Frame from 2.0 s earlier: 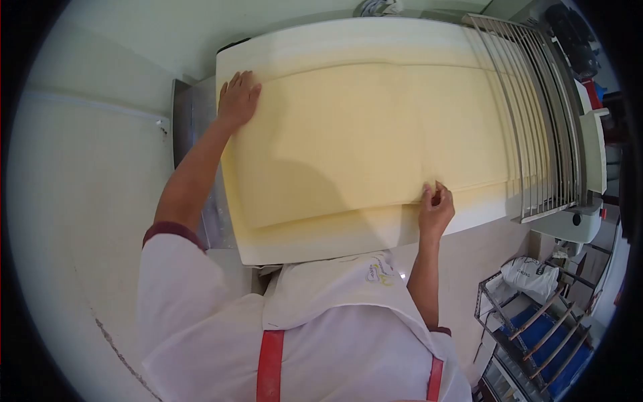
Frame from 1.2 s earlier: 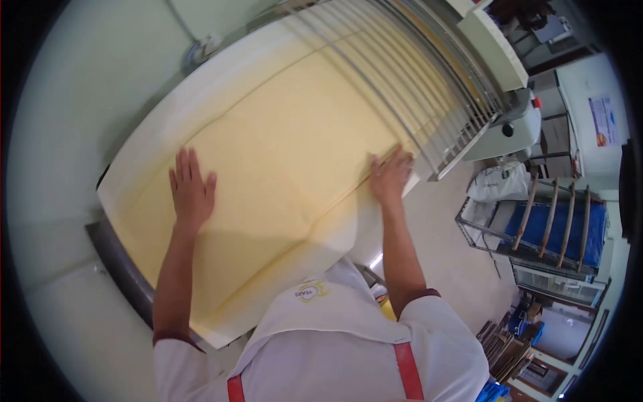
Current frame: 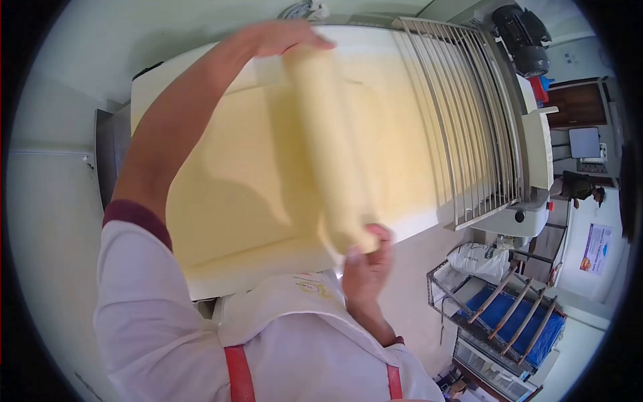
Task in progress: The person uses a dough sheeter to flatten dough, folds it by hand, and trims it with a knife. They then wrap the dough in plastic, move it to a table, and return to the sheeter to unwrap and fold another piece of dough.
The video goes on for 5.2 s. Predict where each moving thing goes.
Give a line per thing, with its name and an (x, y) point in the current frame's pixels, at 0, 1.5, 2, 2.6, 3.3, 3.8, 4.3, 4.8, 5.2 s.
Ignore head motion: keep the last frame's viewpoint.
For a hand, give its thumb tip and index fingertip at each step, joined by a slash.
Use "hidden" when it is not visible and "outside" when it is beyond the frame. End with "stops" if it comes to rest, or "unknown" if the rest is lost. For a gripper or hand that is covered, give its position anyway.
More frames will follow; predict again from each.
pale yellow dough sheet: (276, 161) (208, 181) (206, 183) (208, 189) (210, 180) (234, 174) (245, 177) (251, 184) (387, 257)
left hand: (334, 51)/(320, 64) (150, 203)/(137, 185) (150, 193)/(140, 168) (148, 198)/(139, 176) (135, 232)/(135, 221) (156, 192)/(156, 187) (158, 197)/(162, 186) (114, 284)/(126, 222) (452, 313)/(446, 277)
right hand: (354, 243)/(370, 225) (174, 180)/(166, 164) (132, 135)/(146, 121) (123, 143)/(134, 129) (166, 245)/(153, 203) (315, 140)/(316, 138) (306, 145)/(286, 143) (311, 209)/(295, 209) (389, 264)/(376, 259)

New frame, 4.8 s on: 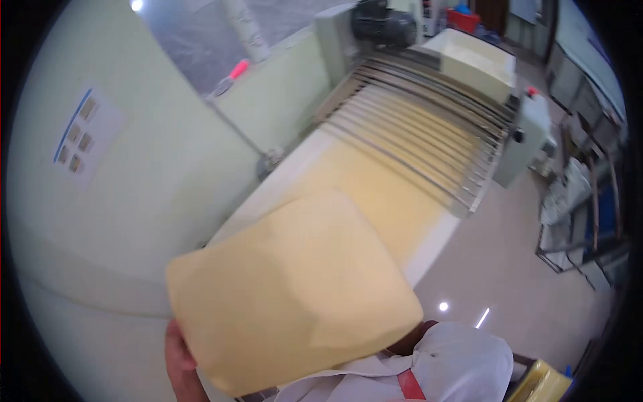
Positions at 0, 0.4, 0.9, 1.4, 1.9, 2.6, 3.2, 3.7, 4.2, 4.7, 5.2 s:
pale yellow dough sheet: (293, 289) (432, 279) (544, 271) (574, 305) (572, 360) hidden hidden hidden hidden hidden hidden
left hand: (195, 327)/(203, 310) (411, 285)/(406, 263) (567, 223)/(559, 222) (609, 242)/(603, 247) unknown
right hand: (354, 285)/(346, 292) (455, 282)/(444, 287) (523, 307)/(513, 308) (545, 322)/(537, 319) (565, 363)/(562, 358) unknown

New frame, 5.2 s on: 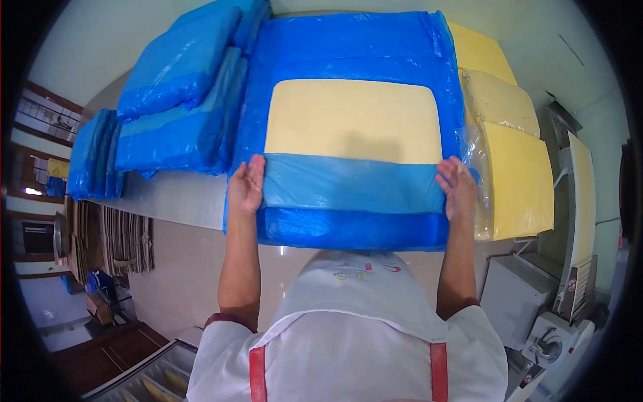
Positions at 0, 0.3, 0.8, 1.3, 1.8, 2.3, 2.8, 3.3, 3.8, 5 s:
pale yellow dough sheet: (352, 139) (352, 139) (352, 139) (352, 139) (352, 139) (352, 139) (354, 138) (351, 140) (346, 141) (150, 278)
blue plastic sheet: (350, 136) (351, 120) (343, 109) (361, 157) (349, 161) (349, 161) (354, 162) (348, 165) (347, 164) (165, 271)
left hand: (240, 160)/(252, 157) (340, 175)/(334, 147) (349, 162)/(339, 129) (328, 178)/(323, 143) (242, 284)/(260, 258) (263, 266)/(264, 265) (352, 94)/(345, 77) (289, 96)/(288, 97) (281, 136)/(278, 143) (117, 317)/(115, 302)
right hand: (451, 167)/(442, 161) (357, 148)/(358, 116) (376, 16)/(378, 14) (416, 290)/(407, 283) (415, 275)/(409, 261) (463, 265)/(461, 264) (374, 98)/(374, 84) (428, 105)/(416, 96) (420, 137)/(427, 127) (143, 276)/(149, 243)

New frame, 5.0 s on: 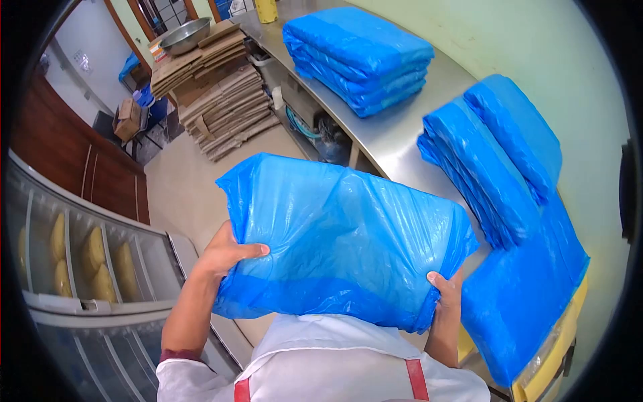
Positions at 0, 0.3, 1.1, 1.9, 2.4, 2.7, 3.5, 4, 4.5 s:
pale yellow dough sheet: (342, 241) (314, 126) (367, 53) (354, 56) (365, 44) (364, 46) (348, 47) (357, 26) (371, 41)
blue plastic sheet: (342, 241) (314, 128) (364, 49) (349, 68) (350, 37) (349, 38) (339, 39) (343, 14) (362, 27)
left hand: (270, 251)/(266, 215) (245, 90)/(246, 77) outside/(338, 7) (266, 35)/(268, 33) (307, 22)/(321, 33) (299, 23)/(314, 35) (272, 21)/(286, 26) outside/(301, 1) outside
right hand: (433, 274)/(443, 242) (401, 131)/(413, 118) (424, 39)/(433, 54) (403, 127)/(413, 136) (381, 9)/(396, 15) (377, 6)/(390, 14) (333, 50)/(350, 61) (384, 24)/(401, 35) (411, 14)/(431, 19)

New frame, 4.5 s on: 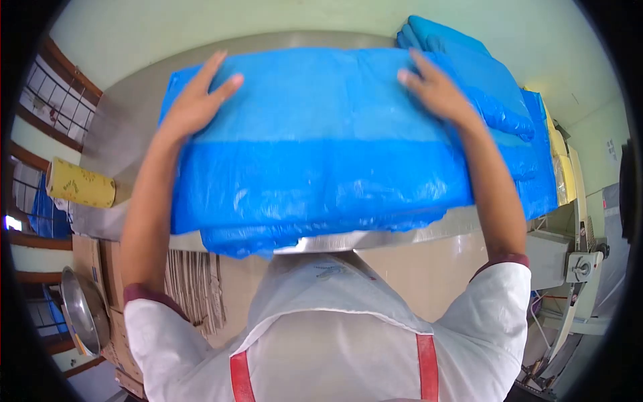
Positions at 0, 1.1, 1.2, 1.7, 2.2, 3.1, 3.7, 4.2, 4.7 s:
pale yellow dough sheet: (321, 131) (314, 141) (320, 141) (338, 140) (338, 140) (338, 140) (338, 140) hidden hidden
blue plastic sheet: (321, 136) (313, 149) (320, 155) (357, 176) (357, 176) (357, 176) (357, 176) hidden hidden
flat yellow butter slab: (565, 181) (565, 181) (565, 181) (565, 181) (565, 181) (565, 181) (565, 181) (565, 180) (567, 141)
left hand: (234, 84)/(219, 58) (167, 178)/(193, 152) (169, 189)/(198, 165) (268, 292)/(276, 279) (373, 294)/(376, 287) (519, 277)/(518, 275) (567, 190)/(564, 185) (570, 176)/(566, 171) (574, 139)/(571, 134)
right hand: (412, 72)/(420, 53) (483, 163)/(454, 143) (484, 171)/(454, 151) (408, 279)/(408, 266) (392, 341)/(394, 337) (498, 309)/(499, 306) (568, 236)/(567, 234) (575, 179)/(572, 176) (576, 144)/(575, 140)

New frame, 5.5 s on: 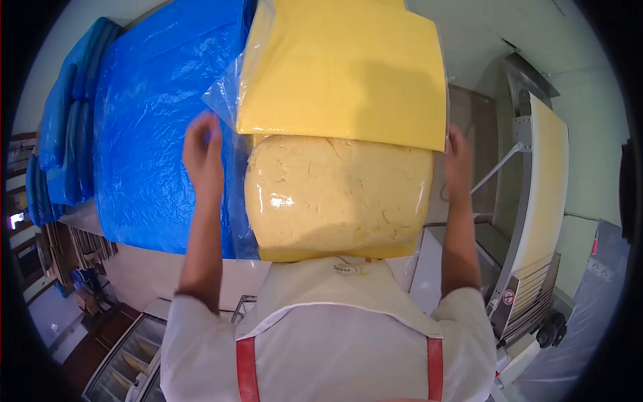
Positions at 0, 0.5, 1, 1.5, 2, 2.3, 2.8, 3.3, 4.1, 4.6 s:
dough block in clear film: (338, 196) (344, 212) (331, 221) (475, 246) (549, 231) (554, 211) (554, 207) (549, 211) (549, 211) (562, 213)
left hand: (223, 132)/(216, 116) (262, 193)/(254, 181) (168, 267)/(159, 227) (445, 220)/(458, 213) (550, 187)/(551, 193) (555, 176)/(552, 177) (560, 177)/(558, 177) (561, 179)/(559, 180) (561, 182)/(559, 184) (575, 180)/(573, 182)
right hand: (443, 135)/(443, 122) (435, 208)/(418, 196) (392, 213)/(372, 204) (507, 245)/(502, 231) (547, 265)/(548, 250) (549, 250)/(546, 247) (553, 245)/(551, 247) (548, 242)/(545, 241) (547, 236)/(545, 236) (560, 253)/(560, 250)

